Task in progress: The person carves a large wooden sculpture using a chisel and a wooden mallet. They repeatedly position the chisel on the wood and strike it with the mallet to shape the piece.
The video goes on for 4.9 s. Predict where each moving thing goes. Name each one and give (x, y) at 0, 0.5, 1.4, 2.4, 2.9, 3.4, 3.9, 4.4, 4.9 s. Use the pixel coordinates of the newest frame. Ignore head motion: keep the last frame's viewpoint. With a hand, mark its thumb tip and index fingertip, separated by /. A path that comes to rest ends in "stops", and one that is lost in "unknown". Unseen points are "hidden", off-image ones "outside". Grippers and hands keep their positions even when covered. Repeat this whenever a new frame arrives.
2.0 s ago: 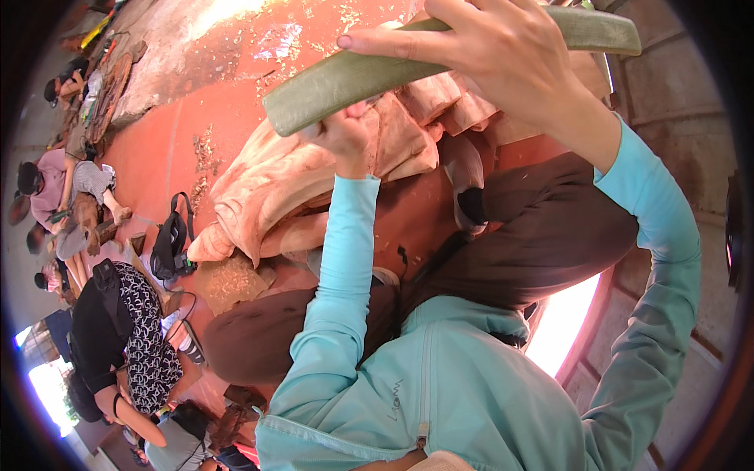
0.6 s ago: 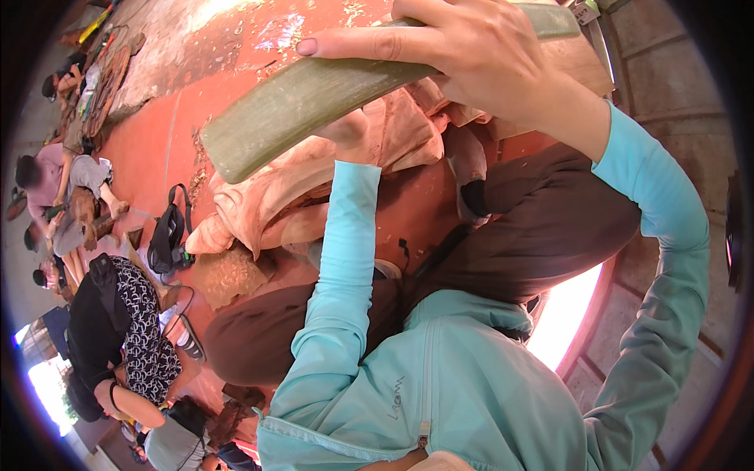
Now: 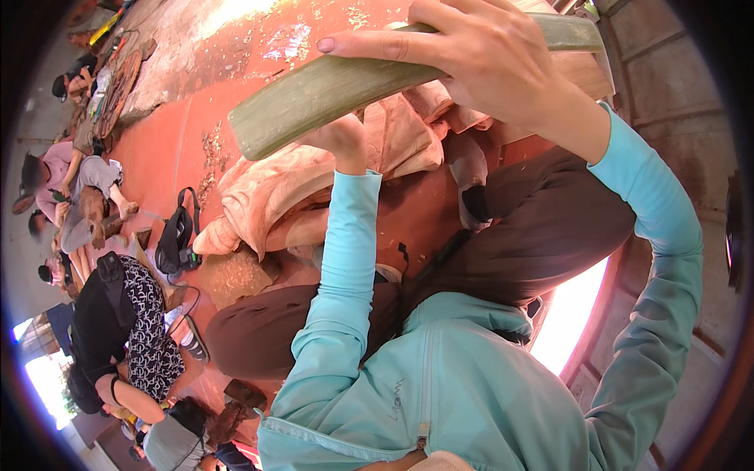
green wooden mallet: (418, 57) (422, 57) (528, 15) (555, 44) (557, 52) (552, 58) (561, 50) (555, 46) (495, 45)
chisel with brown wooden handle: hidden hidden (472, 81) (433, 64) (429, 65) (427, 67) (424, 66) (440, 84) (337, 84)
left hand: (305, 88)/(318, 96) (318, 84)/(325, 84) (500, 80)/(489, 48) (472, 38)/(447, 23) (466, 40)/(443, 24) (464, 42)/(439, 27) (459, 44)/(435, 23) (470, 67)/(463, 38) (313, 62)/(321, 72)
right hand: (412, 45)/(338, 42) (409, 44)/(340, 41) (518, 44)/outside (540, 65)/(550, 31) (540, 67)/(546, 31) (540, 70)/(544, 34) (539, 73)/(544, 35) (531, 69)/(539, 28) (498, 66)/(485, 14)

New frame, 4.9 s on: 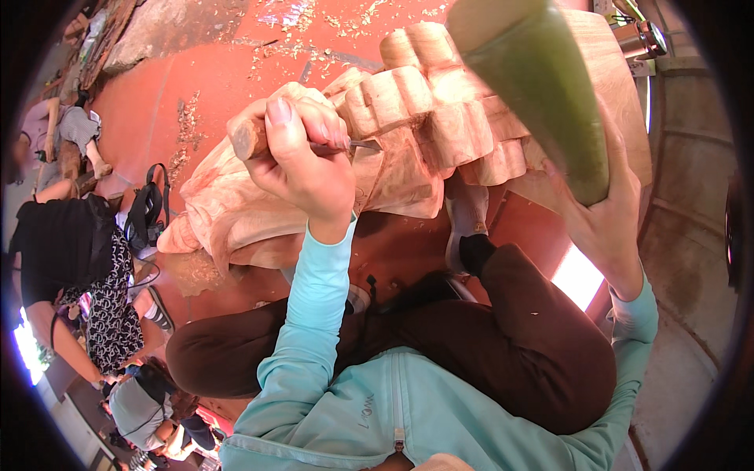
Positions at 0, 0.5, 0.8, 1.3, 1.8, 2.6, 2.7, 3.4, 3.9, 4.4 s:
green wooden mallet: (565, 135) (509, 89) (460, 49) (484, 76) (494, 100) (484, 139) (480, 132) (485, 141) (494, 119) (546, 257)
chisel with brown wooden handle: (309, 142) (315, 121) (321, 119) (328, 155) (341, 134) hidden hidden hidden (291, 191) (412, 218)
left hand: (276, 100)/(287, 118) (307, 69)/(306, 87) (318, 65)/(317, 90) (323, 118)/(317, 135) (346, 86)/(342, 111) (351, 128)/(348, 128) (355, 135)/(350, 129) (345, 139)/(330, 135) (314, 162)/(296, 157) (445, 264)/(424, 260)
right hand: (553, 161)/(575, 86) (517, 141)/(534, 29) (505, 89)/outside (506, 101)/(475, 15) (497, 94)/(463, 2) (517, 139)/(462, 72) (510, 145)/(456, 82) (534, 155)/(508, 70) (517, 144)/(526, 58) (549, 218)/(552, 194)

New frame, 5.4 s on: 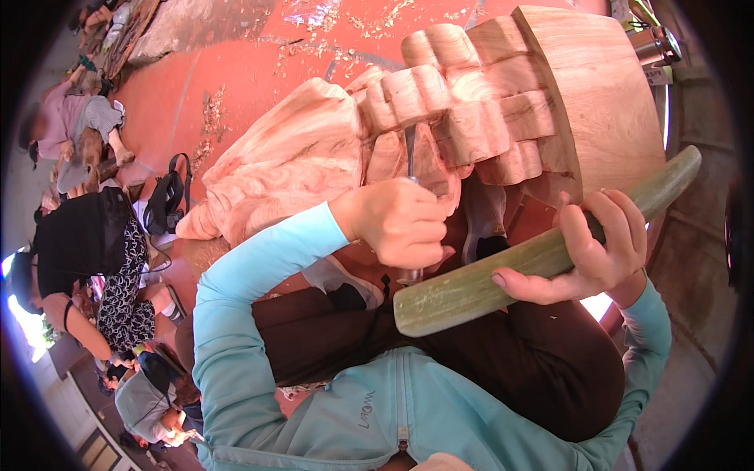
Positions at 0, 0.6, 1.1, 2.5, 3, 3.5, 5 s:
green wooden mallet: (554, 251) (582, 161) (608, 157) (598, 207) (597, 207) (625, 201) (378, 133)
chisel with brown wooden handle: (410, 203) (357, 194) (348, 215) (484, 131) (486, 128) (280, 100) hidden
left hand: (441, 249)/(412, 240) (415, 197)/(420, 172) (407, 192)/(400, 180) (540, 142)/(540, 124) (551, 152)/(545, 114) (297, 65)/(290, 73) (301, 97)/(300, 98)
right hand: (546, 228)/(495, 278) (591, 183)/(591, 127) (588, 161)/(592, 147) (565, 205)/(588, 185) (569, 201)/(588, 180) (592, 196)/(611, 170) (452, 126)/(267, 105)

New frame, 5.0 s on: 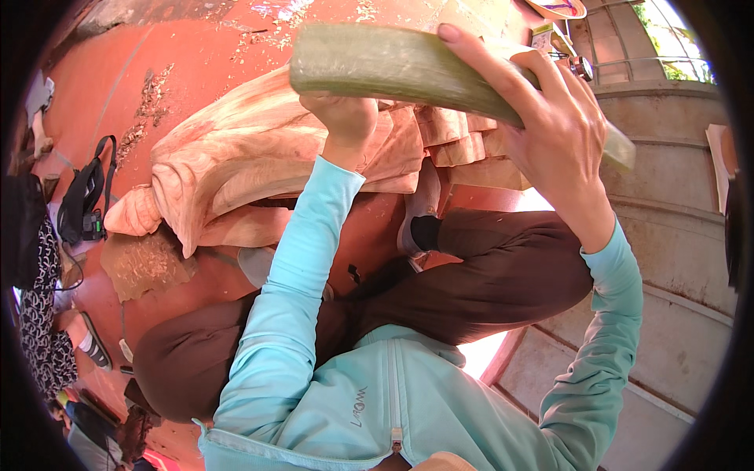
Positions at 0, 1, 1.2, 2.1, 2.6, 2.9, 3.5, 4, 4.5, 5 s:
green wooden mallet: (483, 82) (493, 74) (489, 84) (502, 93) (486, 85) (493, 82) (513, 83) (528, 90) (531, 94) (527, 96)
chisel with brown wooden handle: hidden (344, 80) (364, 96) (335, 78) (338, 98) (347, 84) (356, 70) (381, 66) (366, 61) (374, 84)
left hand: (352, 54)/(350, 56) (356, 40)/(353, 70) (374, 56)/(378, 83) (342, 40)/(343, 65) (356, 57)/(364, 72) (368, 48)/(368, 74) (378, 36)/(380, 56) (415, 48)/(410, 69) (383, 14)/(379, 38) (391, 49)/(390, 74)
right hand: (501, 93)/(448, 36) (498, 77)/(453, 13) (500, 94)/(459, 20) (494, 100)/(486, 30) (484, 75)/(454, 42) (487, 75)/(468, 35) (501, 78)/(479, 25) (524, 96)/(515, 27) (546, 113)/(540, 33) (532, 115)/(539, 46)

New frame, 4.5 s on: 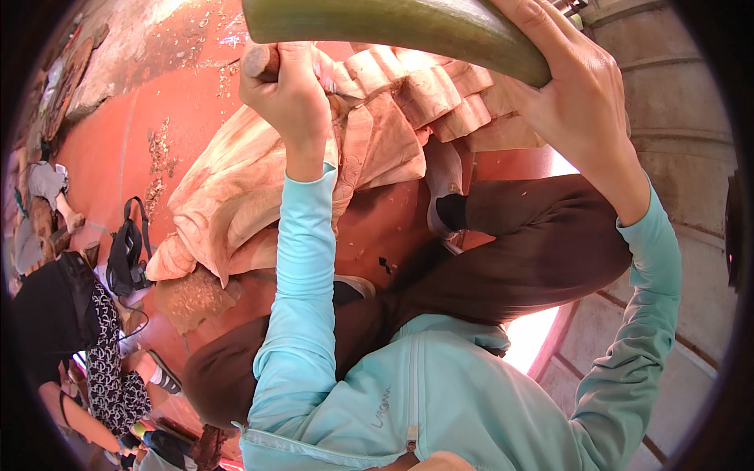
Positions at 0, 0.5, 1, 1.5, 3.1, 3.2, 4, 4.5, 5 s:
green wooden mallet: (483, 41) (480, 45) (508, 40) (558, 57) (432, 50) (437, 47) (455, 30) (442, 25) (442, 41)
chisel with brown wooden handle: (297, 77) (321, 91) (311, 74) (300, 57) (290, 87) (294, 84) (317, 73) (293, 82) (293, 99)
left hand: (292, 22)/(299, 48) (326, 49)/(335, 74) (431, 46)/(430, 43) (313, 9)/(307, 45) (304, 43)/(313, 69) (310, 38)/(321, 64) (343, 43)/(340, 55) (319, 45)/(322, 69) (304, 55)/(310, 72)
right hand: (522, 57)/outside (506, 65)/outside (533, 70)/outside (553, 72)/outside (466, 78)/outside (469, 84)/outside (465, 34)/outside (463, 30)/outside (439, 37)/(314, 5)

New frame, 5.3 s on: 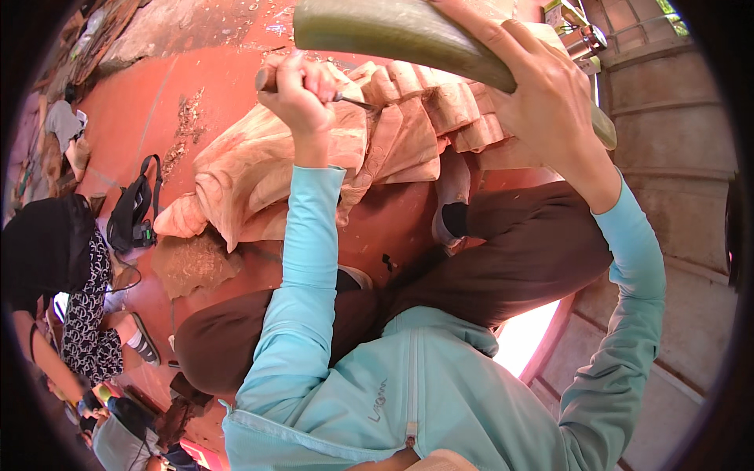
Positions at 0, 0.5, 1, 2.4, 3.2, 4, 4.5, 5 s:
green wooden mallet: (471, 54) (468, 52) (418, 38) (484, 67) (483, 66) (459, 96) (467, 109) (485, 93)
chisel with brown wooden handle: (312, 91) (332, 86) (325, 94) (364, 139) (338, 131) (338, 158) (337, 155) (335, 151)
left hand: (298, 53)/(296, 79) (341, 51)/(340, 71) (324, 63)/(326, 78) (367, 100)/(370, 116) (336, 98)/(342, 118) (321, 100)/(334, 97) (365, 97)/(365, 103) (322, 96)/(342, 109)
right hand: (488, 74)/(430, 2) (490, 75)/outside (436, 56)/outside (513, 84)/(486, 18) (503, 85)/(475, 13) (465, 84)/(398, 79) (482, 95)/(422, 81) (496, 80)/(434, 58)

